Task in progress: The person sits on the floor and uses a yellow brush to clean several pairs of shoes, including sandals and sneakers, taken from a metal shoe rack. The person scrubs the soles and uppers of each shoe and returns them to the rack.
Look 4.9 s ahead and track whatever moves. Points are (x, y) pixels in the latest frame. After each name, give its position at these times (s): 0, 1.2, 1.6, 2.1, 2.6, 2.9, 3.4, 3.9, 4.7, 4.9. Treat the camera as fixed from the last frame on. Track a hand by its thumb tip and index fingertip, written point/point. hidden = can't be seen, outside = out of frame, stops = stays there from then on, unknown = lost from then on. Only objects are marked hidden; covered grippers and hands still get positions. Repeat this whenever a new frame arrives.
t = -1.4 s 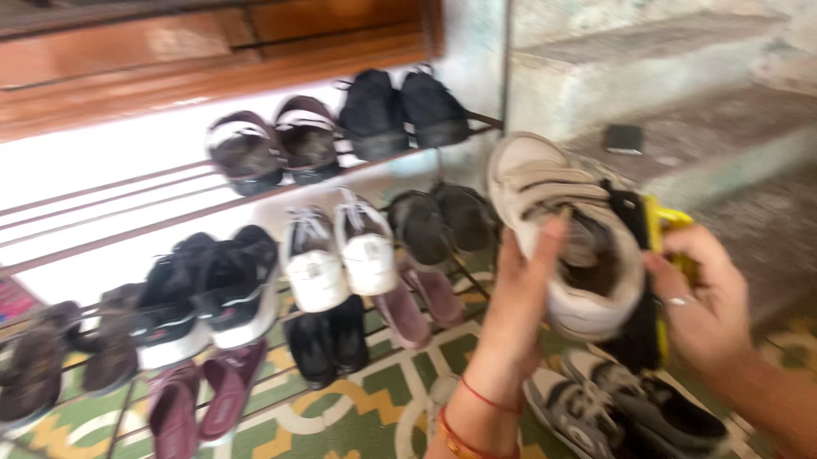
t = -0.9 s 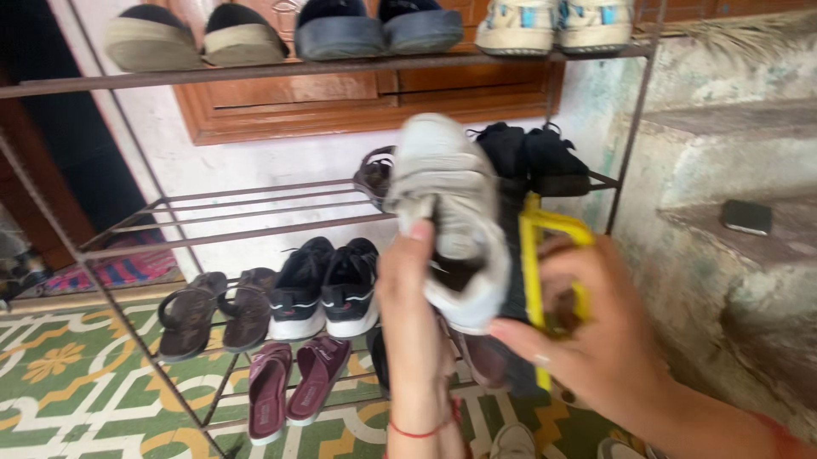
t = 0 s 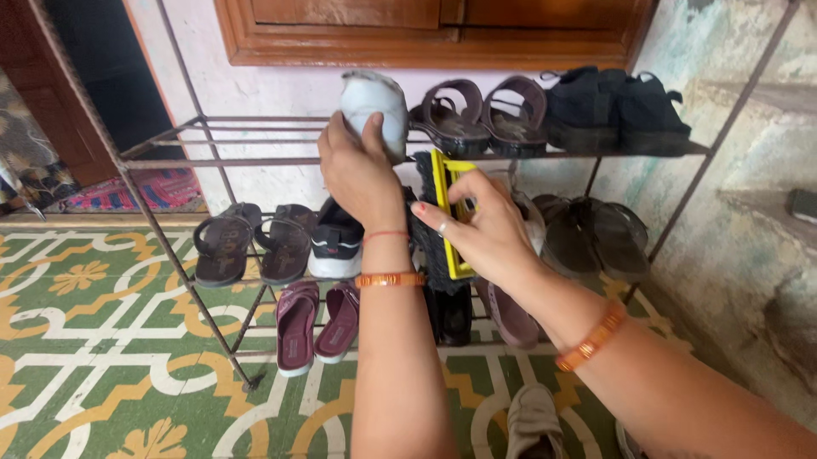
white velcro sneaker: (375, 115) hidden hidden (356, 115) stops
yellow shoe brush with black bristles: (443, 217) (517, 397) (526, 391) (674, 334) (693, 306) (753, 308) (731, 301) (798, 328) (755, 310) outside
white velcro sneaker: (535, 425) (535, 425) (522, 423) (710, 378) (777, 346) outside outside outside outside outside
left hand: (377, 107)/(338, 107) (515, 360)/(497, 376) (541, 389)/(502, 369) (684, 328)/(635, 292) (735, 306)/(666, 275) (796, 312)/(710, 263) (776, 307)/(689, 264) outside/(733, 256) (809, 321)/(722, 271) outside/(778, 264)
right hand: (422, 209)/(454, 201) (517, 426)/(527, 426) (519, 452)/(540, 437) (702, 383)/(729, 368) (773, 369)/(799, 369) (804, 368)/(816, 361) (802, 360)/outside (814, 361)/outside outside outside

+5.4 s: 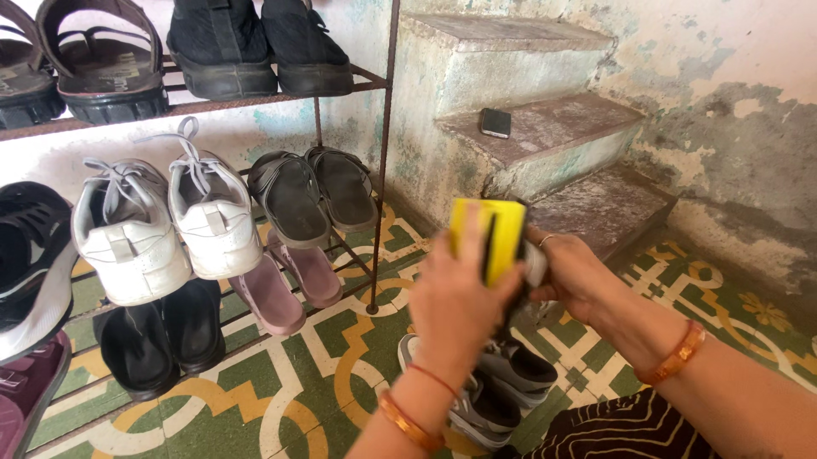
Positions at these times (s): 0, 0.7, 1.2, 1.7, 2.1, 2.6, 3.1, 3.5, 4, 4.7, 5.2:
yellow shoe brush with black bristles: (493, 249) (463, 252) (428, 261) (465, 264) (395, 264) (476, 270) (444, 262) (447, 323) outside outside outside
white velcro sneaker: (531, 264) (526, 252) (512, 240) (506, 229) (502, 252) (541, 271) (516, 287) (515, 363) outside outside outside
left hand: (532, 263)/(477, 195) (490, 258)/(418, 215) (451, 256)/(387, 236) (463, 256)/(397, 243) (355, 230)/(401, 205) (484, 255)/(446, 209) (467, 242)/(431, 218) (471, 288)/(449, 276) outside/(165, 458) outside outside
right hand: (534, 230)/(514, 249) (557, 210)/(551, 221) (576, 204)/(570, 209) (581, 222)/(534, 223) (557, 204)/(513, 223) (532, 269)/(552, 268) (512, 292)/(536, 294) (484, 343)/(501, 332) outside outside outside

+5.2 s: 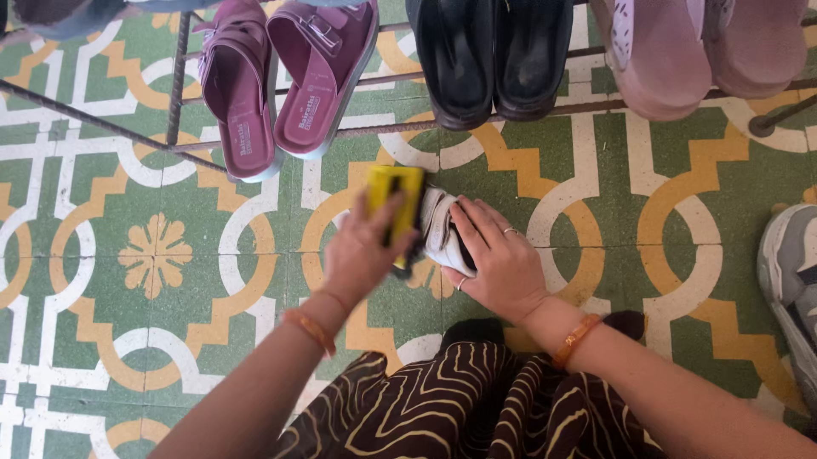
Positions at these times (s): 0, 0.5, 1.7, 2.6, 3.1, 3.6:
yellow shoe brush with black bristles: (398, 214) (422, 241) (391, 219) (389, 236) (393, 218) (381, 215)
left hand: (424, 241)/(406, 195) (436, 258)/(418, 210) (410, 263)/(400, 219) (413, 263)/(407, 220) (410, 261)/(407, 221) (400, 241)/(392, 203)
right hand: (449, 270)/(455, 205) (445, 269)/(454, 200) (462, 250)/(437, 212) (442, 260)/(434, 190) stops

